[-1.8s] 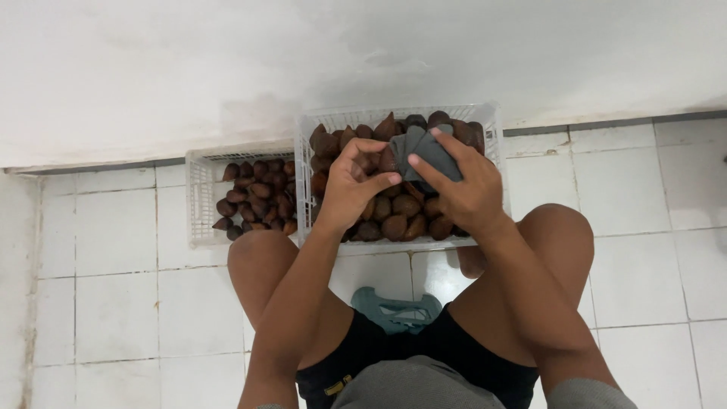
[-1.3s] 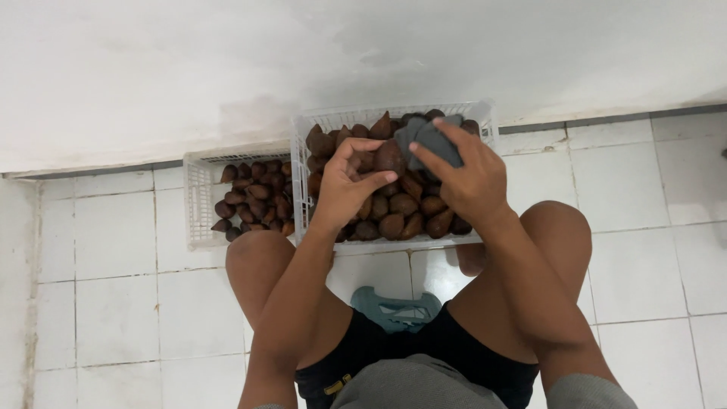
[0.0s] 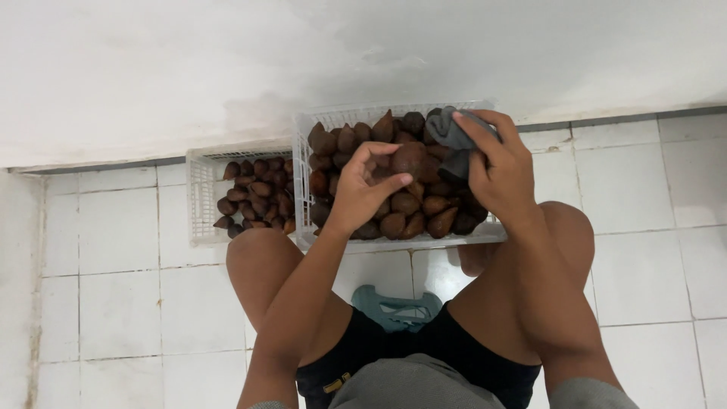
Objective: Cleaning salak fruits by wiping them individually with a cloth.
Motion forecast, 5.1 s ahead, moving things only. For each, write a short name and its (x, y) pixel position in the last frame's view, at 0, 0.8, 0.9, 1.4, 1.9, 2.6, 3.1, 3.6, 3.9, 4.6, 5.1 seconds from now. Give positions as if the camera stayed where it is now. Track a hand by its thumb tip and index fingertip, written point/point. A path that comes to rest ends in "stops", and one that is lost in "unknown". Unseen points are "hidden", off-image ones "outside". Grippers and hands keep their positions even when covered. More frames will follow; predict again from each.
grey cloth with black edge: (454, 136) (446, 141) (448, 136) (407, 153) (423, 147) (424, 170) (416, 142) (428, 146) (441, 147) (451, 161) (444, 172)
brown salak fruit: (409, 160) (396, 155) (390, 154) (384, 150) (386, 145) (408, 166) (404, 162) (386, 150) (400, 170) (406, 187) (410, 199)
left hand: (409, 176)/(396, 147) (396, 168)/(388, 134) (395, 166)/(387, 126) (400, 164)/(385, 128) (390, 154)/(372, 123) (413, 175)/(404, 144) (411, 170)/(400, 137) (387, 156)/(374, 128) (397, 175)/(392, 140) (407, 190)/(410, 156) (414, 209)/(417, 180)
right hand: (481, 138)/(455, 116) (445, 146)/(447, 127) (456, 140)/(458, 118) (407, 178)/(408, 137) (454, 132)/(438, 114) (437, 143)/(422, 129) (428, 154)/(425, 124) (436, 145)/(442, 113) (438, 144)/(454, 105) (449, 142)/(459, 131) (429, 167)/(431, 138)

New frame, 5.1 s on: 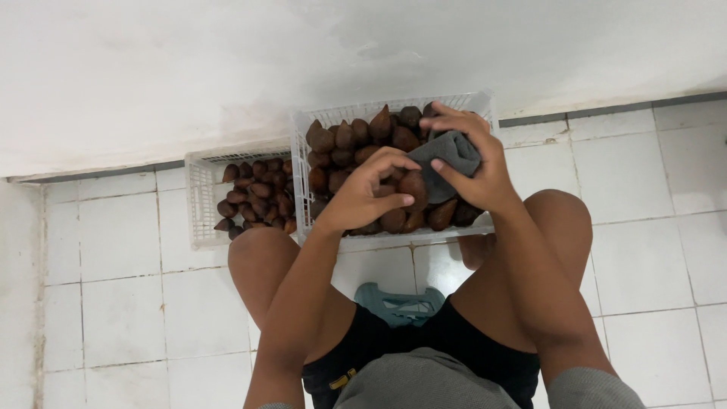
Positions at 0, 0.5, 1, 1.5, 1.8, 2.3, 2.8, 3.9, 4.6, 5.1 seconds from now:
grey cloth with black edge: (444, 161) (437, 180) (395, 146) (422, 163) (406, 142) (425, 155) (403, 153) (423, 166) (423, 178) (411, 160)
brown salak fruit: (411, 190) (397, 182) (374, 153) (405, 156) (386, 154) (398, 149) (390, 168) (403, 155) (409, 158) (400, 163)
left hand: (415, 200)/(417, 170) (396, 191)/(399, 158) (388, 160)/(376, 137) (408, 163)/(391, 141) (399, 160)/(378, 155) (401, 157)/(382, 146) (399, 167)/(408, 157) (400, 166)/(402, 141) (406, 169)/(397, 162) (387, 166)/(375, 154)
right hand: (429, 157)/(430, 128) (451, 190)/(434, 161) (404, 184)/(395, 139) (446, 110)/(418, 114) (400, 181)/(402, 132) (456, 109)/(427, 106) (402, 149)/(396, 126) (445, 118)/(414, 116) (425, 123)/(410, 121) (459, 160)/(435, 120)

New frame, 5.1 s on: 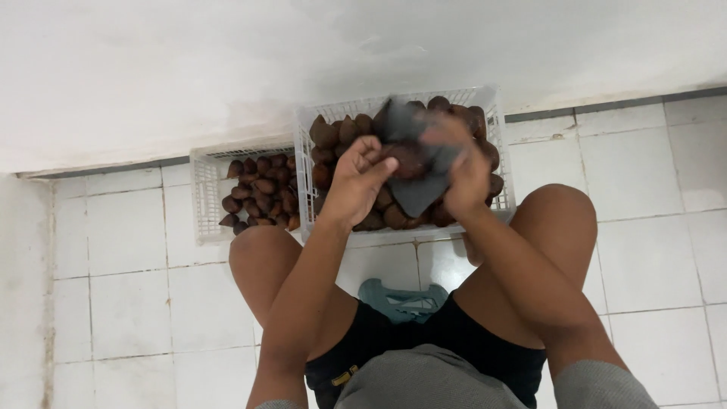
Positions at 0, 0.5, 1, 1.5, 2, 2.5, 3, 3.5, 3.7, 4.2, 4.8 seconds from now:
grey cloth with black edge: (416, 157) (422, 155) (430, 154) (416, 150) (443, 144) (419, 177) (422, 145) (409, 132) (436, 146) (411, 127) (445, 153)
brown salak fruit: (404, 160) (410, 159) (406, 162) (406, 160) (399, 157) (385, 145) (389, 144) (388, 161) (403, 152) (395, 156) (400, 147)
left hand: (392, 163)/(379, 150) (421, 166)/(408, 148) (396, 168)/(394, 148) (413, 165)/(404, 152) (394, 164)/(386, 141) (381, 152)/(379, 120) (391, 150)/(379, 121) (397, 165)/(394, 147) (399, 162)/(394, 131) (403, 165)/(397, 148) (395, 160)/(387, 128)
right hand: (464, 157)/(441, 116) (442, 145)/(424, 125) (479, 165)/(435, 142) (436, 156)/(422, 126) (495, 118)/(465, 97) (446, 131)/(422, 125) (430, 166)/(429, 122) (402, 157)/(410, 156) (445, 121)/(450, 121) (417, 154)/(412, 131) (476, 112)/(461, 102)

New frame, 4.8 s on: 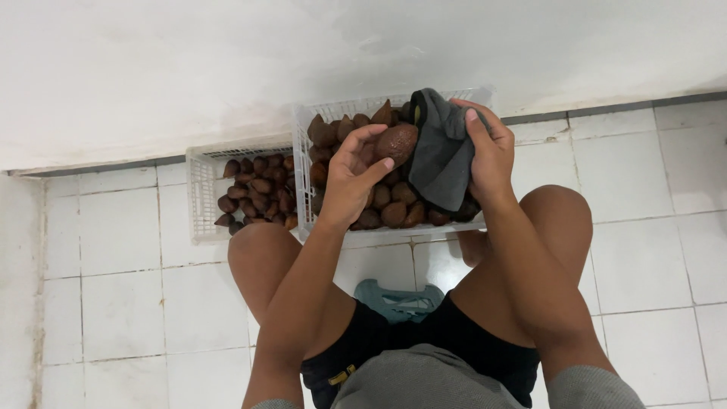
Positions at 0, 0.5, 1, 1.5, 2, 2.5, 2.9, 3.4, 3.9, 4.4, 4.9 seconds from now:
grey cloth with black edge: (440, 150) (435, 155) (404, 132) (423, 156) (431, 153) (410, 131) (437, 151) (434, 152) (432, 153) (431, 155) (427, 158)
brown salak fruit: (395, 144) (382, 133) (384, 147) (387, 149) (397, 148) (390, 153) (384, 147) (378, 152) (371, 154) (369, 156) (341, 161)
left hand: (391, 157)/(382, 126) (369, 141)/(368, 120) (386, 153)/(389, 128) (375, 147)/(393, 133) (400, 150)/(400, 126) (400, 155)/(400, 138) (380, 145)/(385, 130) (378, 144)/(382, 134) (361, 137)/(382, 136) (374, 144)/(382, 138) (324, 146)/(367, 145)
right hand: (470, 110)/(456, 100) (466, 115)/(451, 103) (392, 176)/(400, 135) (455, 116)/(433, 112) (460, 132)/(440, 108) (422, 146)/(410, 123) (482, 108)/(458, 103) (485, 108)/(457, 107) (486, 111)/(459, 117) (483, 110)/(457, 116) (474, 121)/(451, 121)

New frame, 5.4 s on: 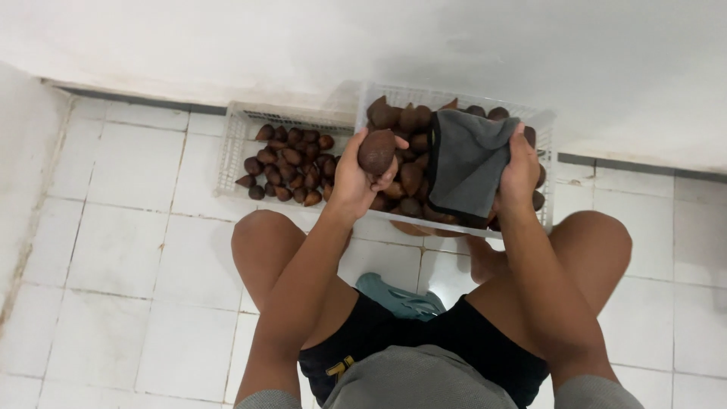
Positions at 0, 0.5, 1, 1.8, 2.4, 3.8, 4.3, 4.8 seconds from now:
grey cloth with black edge: (468, 162) (358, 223) (287, 228) (304, 197) (271, 170) (471, 156) (470, 157) (473, 186)
brown salak fruit: (376, 151) (283, 154) (253, 177) hidden hidden hidden hidden hidden
left hand: (363, 130)/(407, 143) (284, 142)/(281, 133) (257, 181)/(239, 174) (264, 156)/(243, 142) (263, 143)/(251, 142) (461, 139)/(462, 128) (474, 142)/(472, 132) (483, 187)/(493, 120)
right hand: (519, 131)/(502, 127) (332, 205)/(329, 158) (267, 186)/(269, 179) (303, 170)/(315, 180) (285, 141)/(282, 140) (522, 128)/(541, 102) (477, 164)/(472, 144) (472, 188)/(458, 167)

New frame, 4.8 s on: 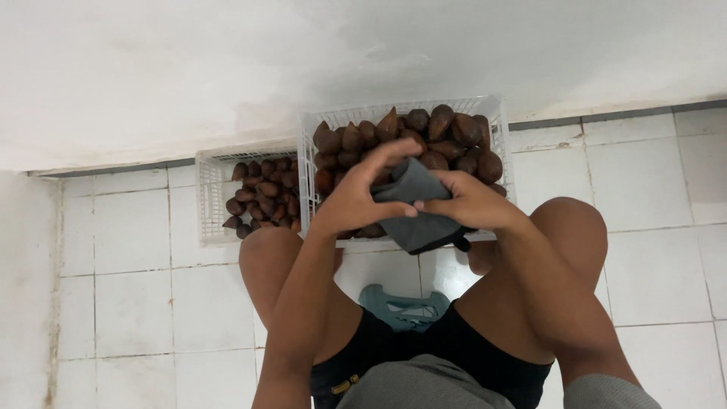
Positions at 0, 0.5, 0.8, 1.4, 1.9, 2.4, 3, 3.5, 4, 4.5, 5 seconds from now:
grey cloth with black edge: (417, 207) (429, 217) (419, 181) (474, 137) (497, 125) (499, 123) (458, 137) (454, 150) (418, 166) (461, 141) (417, 157)
brown salak fruit: (431, 166) (431, 166) (431, 166) (431, 166) (431, 166) (432, 167) (423, 149) (429, 165) (398, 170) (407, 158) (400, 175)
left hand: (421, 211)/(415, 139) (415, 183)/(414, 159) (394, 149)/(384, 140) (327, 148)/(344, 133) (366, 150)/(354, 138) (440, 175)/(423, 152) (439, 162)/(424, 131) (433, 179)/(426, 141) (409, 169)/(402, 155) (415, 172)/(402, 140) (411, 178)/(406, 158)
right hand: (421, 205)/(405, 185) (481, 209)/(415, 173) (474, 180)/(420, 153) (485, 150)/(489, 124) (502, 139)/(507, 121) (501, 138)/(514, 120) (463, 172)/(459, 119) (457, 164)/(452, 130) (415, 189)/(421, 139) (471, 159)/(476, 129) (424, 188)/(418, 133)

